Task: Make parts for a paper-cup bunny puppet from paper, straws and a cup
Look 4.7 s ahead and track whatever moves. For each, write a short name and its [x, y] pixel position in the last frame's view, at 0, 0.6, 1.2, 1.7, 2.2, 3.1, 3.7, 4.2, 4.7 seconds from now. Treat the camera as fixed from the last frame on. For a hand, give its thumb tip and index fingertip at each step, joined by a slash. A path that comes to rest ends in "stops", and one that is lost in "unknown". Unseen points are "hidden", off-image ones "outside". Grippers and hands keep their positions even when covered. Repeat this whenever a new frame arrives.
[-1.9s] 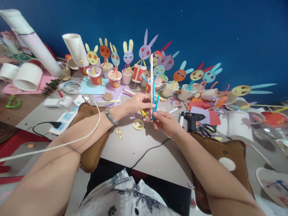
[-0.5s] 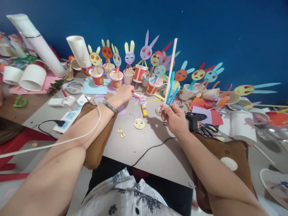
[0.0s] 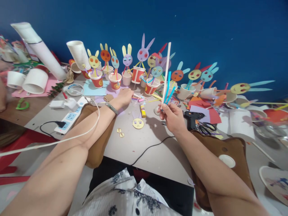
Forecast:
long white straw: [166, 77] [166, 78] [166, 78] [168, 78] [161, 82] [156, 84] [157, 84] [155, 83] [169, 76]
pair of short blue straws: [169, 92] [168, 92] [168, 92] [167, 93] [162, 94] [159, 96] [160, 96] [157, 96] [168, 90]
short purple straw: hidden [136, 100] [145, 91] [151, 101] [153, 102] [154, 101] [153, 101] [153, 101] [132, 82]
short orange straw: hidden hidden [144, 89] [149, 98] [149, 99] [151, 102] [151, 102] [151, 101] [130, 82]
left hand: [129, 97]/[131, 99] [129, 97]/[132, 99] [144, 93]/[146, 91] [153, 102]/[152, 101] [154, 102]/[152, 101] [159, 105]/[154, 106] [154, 104]/[155, 105] [157, 106]/[155, 106] [131, 84]/[130, 85]
right hand: [161, 103]/[159, 106] [161, 103]/[159, 106] [161, 103]/[159, 106] [160, 104]/[158, 107] [156, 106]/[156, 111] [154, 108]/[155, 113] [154, 108]/[155, 113] [153, 109]/[153, 114] [160, 103]/[158, 107]

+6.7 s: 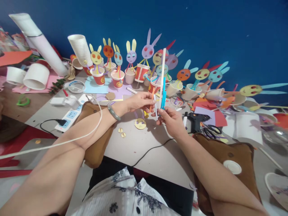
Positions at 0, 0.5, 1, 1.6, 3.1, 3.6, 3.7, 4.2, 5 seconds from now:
long white straw: [162, 82] [161, 80] [164, 77] [171, 75] [167, 79] [167, 80] [168, 80] [161, 84] [157, 83]
pair of short blue straws: [164, 95] [164, 95] [165, 94] [171, 92] [167, 93] [167, 93] [166, 94] [162, 96] [162, 97]
short purple straw: [135, 103] [135, 103] [135, 103] [135, 103] [139, 97] [156, 96] [156, 97] stops
short orange straw: [152, 100] [158, 102] [156, 102] hidden hidden [146, 98] [147, 99] stops
short white straw: [156, 107] [160, 104] [158, 104] [128, 105] hidden hidden hidden hidden hidden
left hand: [160, 102]/[153, 102] [162, 107]/[159, 109] [159, 105]/[155, 108] [113, 102]/[115, 99] [137, 104]/[135, 100] [157, 102]/[153, 102] [158, 104]/[154, 104] [164, 107]/[158, 108] [161, 106]/[157, 107]
right hand: [157, 109]/[156, 114] [160, 109]/[159, 114] [160, 108]/[159, 112] [163, 106]/[161, 109] [161, 106]/[158, 109] [160, 107]/[157, 109] [160, 107]/[157, 109] [156, 111]/[154, 114] [156, 110]/[154, 114]

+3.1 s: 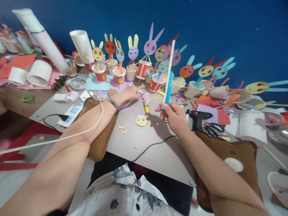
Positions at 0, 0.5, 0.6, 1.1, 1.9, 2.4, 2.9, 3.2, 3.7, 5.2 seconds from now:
long white straw: [169, 74] [170, 75] [170, 76] [163, 80] [160, 79] [162, 78] [162, 78] [158, 77] [158, 78] [153, 77]
pair of short blue straws: [169, 89] [169, 89] [169, 90] [165, 92] [164, 93] [164, 93] [164, 92] [164, 93] [163, 93] [166, 92]
short purple straw: [140, 93] [158, 92] [158, 93] [159, 94] [157, 96] [158, 96] [158, 95] [156, 94] [156, 94] [154, 95]
left hand: [139, 101]/[136, 96] [159, 99]/[155, 99] [160, 100]/[156, 100] [166, 103]/[160, 104] [162, 102]/[159, 103] [167, 103]/[161, 101] [168, 102]/[160, 102] [165, 100]/[159, 99] [161, 100]/[159, 101] [165, 91]/[159, 100]
right hand: [162, 102]/[160, 106] [162, 103]/[159, 105] [161, 103]/[159, 106] [158, 107]/[156, 111] [158, 106]/[156, 110] [158, 106]/[156, 110] [158, 106]/[156, 110] [158, 106]/[155, 109] [158, 107]/[157, 110] [159, 105]/[158, 109]

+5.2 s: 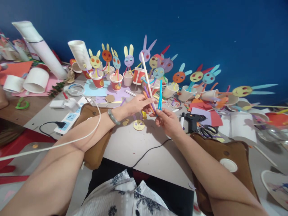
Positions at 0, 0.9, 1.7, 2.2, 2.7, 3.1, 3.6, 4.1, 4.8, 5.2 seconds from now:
long white straw: [148, 83] [138, 75] [147, 83] [143, 80] [151, 82] [153, 83] [179, 94] [188, 101] [155, 78] [146, 81]
pair of short blue straws: [161, 97] [166, 94] [173, 107] stops
short purple straw: [150, 100] [145, 92] [149, 98] [146, 95] [151, 101] [152, 103] [161, 109] [160, 112] [150, 96] [148, 95]
short orange straw: [148, 100] [142, 93] [148, 100] [165, 94] [156, 100] [155, 101] [159, 116] [161, 108] [154, 96] [152, 95]
left hand: [160, 96]/[155, 105] [154, 88]/[154, 97] [160, 96]/[159, 104] [155, 90]/[156, 97] [162, 102]/[157, 110] [160, 103]/[155, 110] [161, 116]/[154, 122] [148, 109]/[149, 110] [159, 100]/[151, 108] [159, 93]/[155, 99]
right hand: [155, 109]/[155, 113] [161, 105]/[159, 108] [154, 111]/[155, 114] [163, 103]/[162, 108] [156, 109]/[157, 114] [154, 110]/[155, 114] [166, 108]/[176, 96] [167, 107]/[166, 108] [161, 122]/[160, 126] [155, 117]/[156, 115]

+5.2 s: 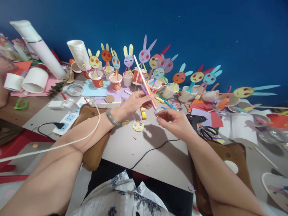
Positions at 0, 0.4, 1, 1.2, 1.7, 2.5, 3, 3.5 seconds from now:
long white straw: [145, 82] [146, 82] [133, 131] [140, 136] [150, 129] [149, 131] [148, 131] [148, 127]
short purple straw: [147, 96] [151, 100] [151, 129] [153, 128] [156, 121] [155, 124] [154, 123] [154, 117]
short orange straw: [151, 96] [154, 98] [147, 129] [148, 128] [152, 120] [152, 121] [151, 121] [150, 117]
left hand: [158, 94]/[154, 99] [163, 104]/[160, 107] [169, 126]/[159, 132] [169, 123]/[161, 127] [166, 115]/[164, 118] [165, 115]/[164, 118] [164, 116]/[162, 118] [163, 111]/[159, 113]
right hand: [154, 118]/[155, 116] [159, 109]/[161, 111] [161, 122]/[162, 125] [160, 113]/[161, 110] [160, 109]/[160, 105] [158, 111]/[159, 109] [157, 111]/[158, 108] [165, 108]/[164, 103]

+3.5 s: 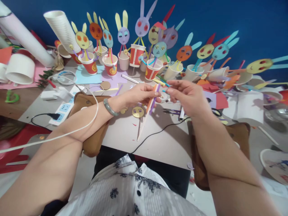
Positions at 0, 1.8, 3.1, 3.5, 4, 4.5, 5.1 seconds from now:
long white straw: [148, 112] [147, 111] [144, 115] [144, 114] [141, 116] stops
short purple straw: [154, 101] [152, 104] [153, 106] [153, 105] [152, 106] stops
small black thread snips: [171, 112] hidden [172, 89] [173, 87] [172, 89] [172, 88] [171, 86]
left hand: [164, 94]/[161, 97] [165, 91]/[165, 96] [168, 95]/[165, 101] stops

